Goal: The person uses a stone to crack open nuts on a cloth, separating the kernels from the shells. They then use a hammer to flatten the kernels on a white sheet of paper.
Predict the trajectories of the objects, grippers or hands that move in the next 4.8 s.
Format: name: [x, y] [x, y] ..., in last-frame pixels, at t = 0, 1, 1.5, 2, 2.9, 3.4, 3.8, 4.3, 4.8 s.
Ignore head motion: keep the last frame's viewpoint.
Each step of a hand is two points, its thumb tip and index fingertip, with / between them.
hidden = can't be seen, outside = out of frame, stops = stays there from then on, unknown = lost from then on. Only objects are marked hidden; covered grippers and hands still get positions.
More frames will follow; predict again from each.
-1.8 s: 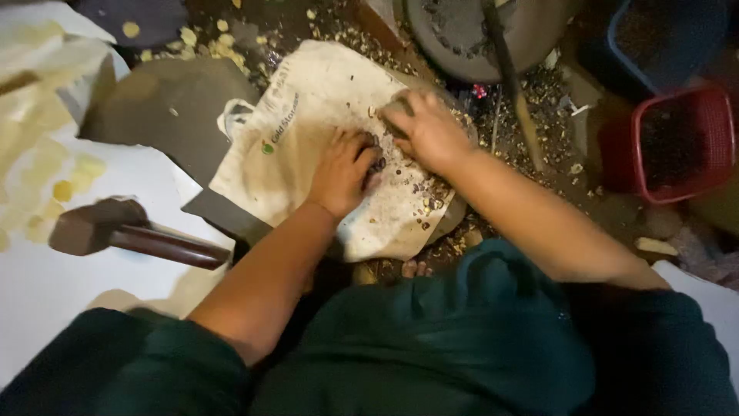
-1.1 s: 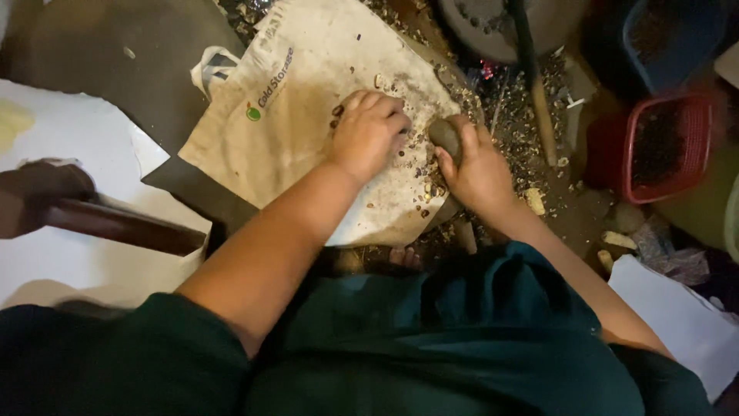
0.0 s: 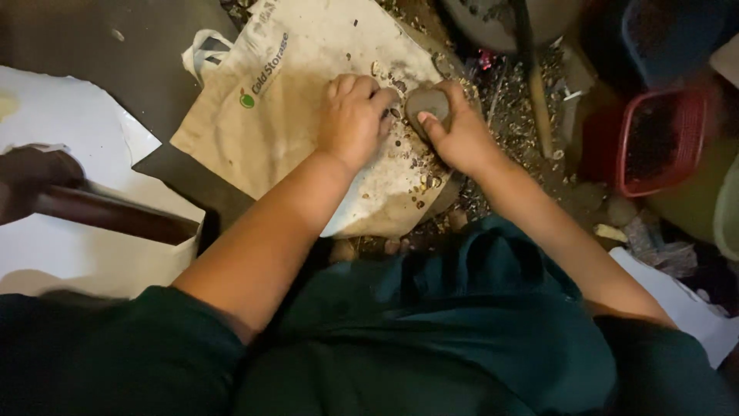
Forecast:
round grey stone: [426, 109] [416, 119] [401, 108] [410, 100] [390, 106] [400, 107] [385, 104] [387, 95] [409, 91]
left hand: [387, 116]/[392, 96] [395, 115]/[390, 107] [376, 119]/[374, 102] [382, 119]/[377, 95] [363, 112]/[363, 93] [373, 112]/[370, 100] [358, 110]/[355, 90] [356, 110]/[353, 93] [372, 108]/[367, 90]
right hand: [423, 118]/[432, 87] [415, 139]/[424, 107] [399, 132]/[402, 92] [406, 111]/[415, 77] [394, 129]/[395, 88] [400, 135]/[408, 98] [390, 129]/[385, 92] [395, 115]/[391, 82] [410, 114]/[413, 74]

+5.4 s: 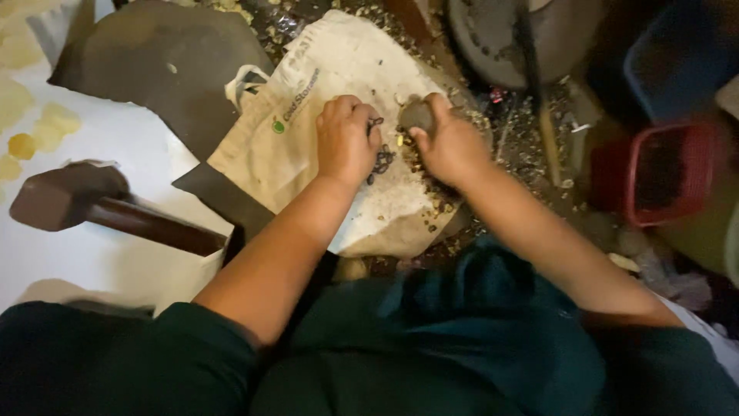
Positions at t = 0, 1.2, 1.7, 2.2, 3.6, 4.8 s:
round grey stone: [417, 118] [424, 124] [417, 121] [382, 121] [398, 128] [415, 131]
left hand: [375, 131]/[373, 121] [391, 139]/[394, 125] [373, 135]/[372, 112] [363, 134]/[364, 106] [366, 128]/[365, 120] [382, 130]/[376, 122]
right hand: [414, 136]/[427, 104] [423, 143]/[429, 107] [413, 140]/[423, 110] [393, 144]/[390, 105] [402, 150]/[403, 113] [416, 153]/[423, 119]

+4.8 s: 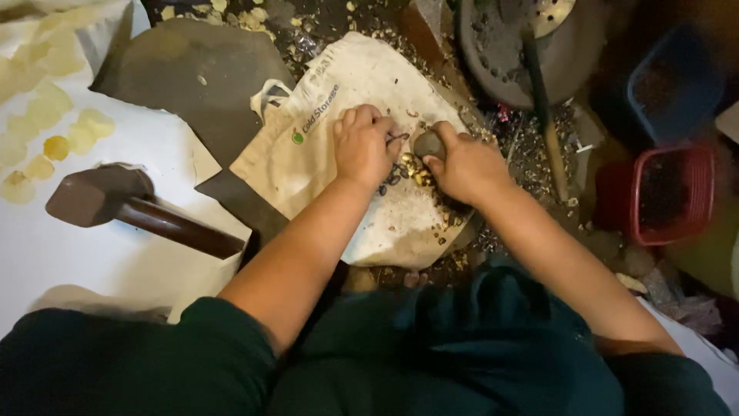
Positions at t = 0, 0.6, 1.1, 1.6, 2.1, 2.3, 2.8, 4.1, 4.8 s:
round grey stone: [428, 146] [417, 129] [392, 132] [405, 121] [426, 139] [401, 122] [411, 127] [394, 120] [400, 120]
left hand: [396, 144]/[391, 136] [384, 137]/[382, 130] [359, 145]/[359, 132] [375, 151]/[372, 140] [387, 143]/[382, 133] [374, 145]/[371, 127] [379, 139]/[376, 127] [363, 140]/[357, 137] [372, 157]/[358, 121]
right hand: [429, 167]/[436, 135] [417, 146]/[427, 121] [401, 156]/[397, 121] [410, 145]/[412, 114] [426, 159]/[430, 126] [402, 144]/[403, 106] [408, 144]/[415, 114] [397, 139]/[399, 104] [399, 137]/[402, 102]

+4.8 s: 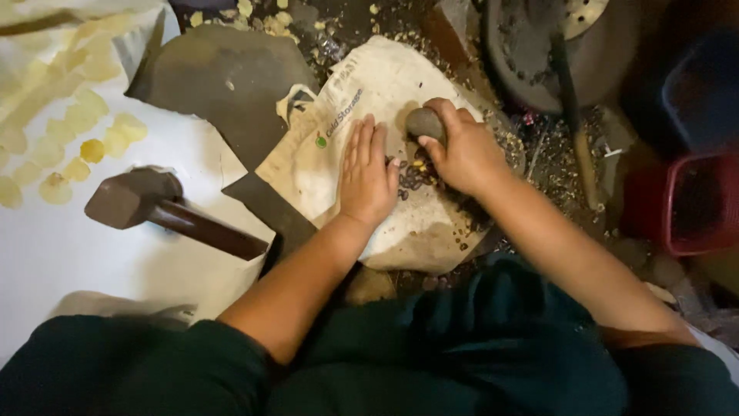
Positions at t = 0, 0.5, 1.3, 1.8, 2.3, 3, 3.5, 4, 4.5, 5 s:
round grey stone: [425, 125] [448, 120] [475, 131] [458, 137] [475, 132] stops
left hand: [396, 162]/[383, 126] [395, 163]/[389, 131] [461, 163]/[452, 148] [394, 160]/[390, 168] [418, 177]/[419, 172] [389, 151]/[394, 152] [397, 175]/[402, 173] [378, 117]/[387, 143] [396, 139]/[403, 135] [371, 113]/[383, 126]
right hand: [424, 142]/[427, 107] [458, 144]/[455, 106] [454, 149]/[458, 162] [465, 168]/[472, 129] [464, 200]/[466, 190] [440, 182]/[434, 169] [454, 171]/[454, 172] [427, 167]/[429, 161] [414, 182]/[409, 177] [471, 169]/[466, 155]

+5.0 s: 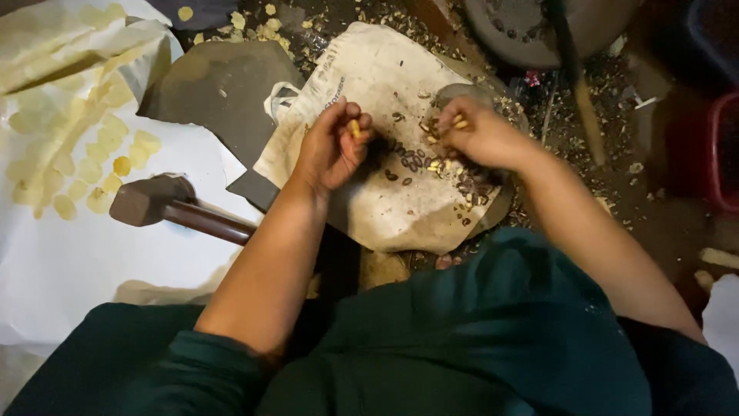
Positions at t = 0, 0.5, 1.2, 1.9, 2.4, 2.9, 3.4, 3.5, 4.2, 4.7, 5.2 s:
hammer with dark wooden handle: [173, 210] [173, 210] [173, 210] [173, 210] [173, 210] [173, 210] [166, 207] [171, 195] [151, 141] [150, 173] [125, 129]
handful of yellow kernels: [354, 128] [370, 131] [393, 136] [393, 145] [414, 153] [186, 78] hidden hidden hidden hidden hidden
left hand: [344, 101]/[357, 111] [391, 129]/[410, 129] [389, 112]/[404, 108] [386, 115]/[403, 113] [409, 135]/[425, 128] [184, 12]/[199, 53] [128, 197]/[132, 193] [139, 208]/[133, 202] [131, 198]/[123, 198] [115, 221]/[110, 220] [105, 210]/[102, 210]
right hand: [452, 142]/[447, 129] [430, 158]/[434, 146] [442, 169]/[444, 165] [474, 155]/[468, 148] [459, 168]/[460, 154] [421, 116]/[418, 105] [163, 234]/[183, 209] [175, 221]/[193, 195] [158, 182]/[165, 167] [152, 196]/[167, 175] [143, 174]/[149, 159]

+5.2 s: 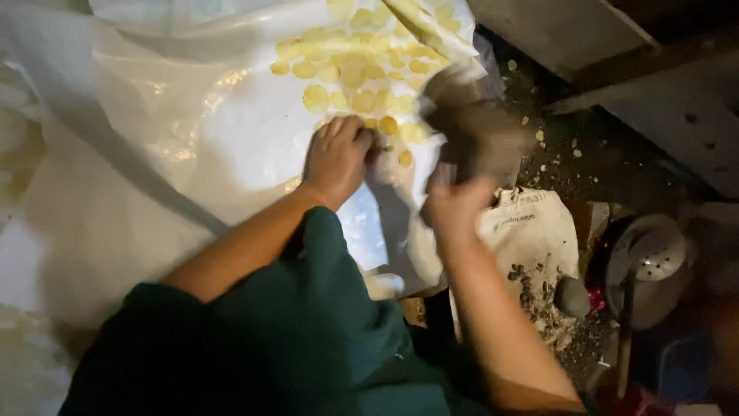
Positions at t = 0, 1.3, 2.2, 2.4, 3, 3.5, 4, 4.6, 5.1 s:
hammer with dark wooden handle: [473, 139] [403, 157] [391, 153] [425, 119] [395, 124] [421, 109] [355, 145] [351, 159] [349, 141]
left hand: [371, 146]/[367, 143] [350, 163]/[344, 147] [339, 152]/[337, 147] [355, 156]/[347, 150] [319, 150]/[321, 145] [342, 156]/[333, 149] [296, 151]/[305, 144] [304, 150]/[291, 128] [294, 143]/[289, 142]
right hand: [435, 163]/[463, 167] [390, 177]/[417, 162] [383, 171]/[409, 162] [409, 145]/[428, 130] [386, 147]/[412, 136] [392, 127]/[398, 169] [350, 170]/[370, 162] [352, 183]/[375, 169] [354, 165]/[369, 156]

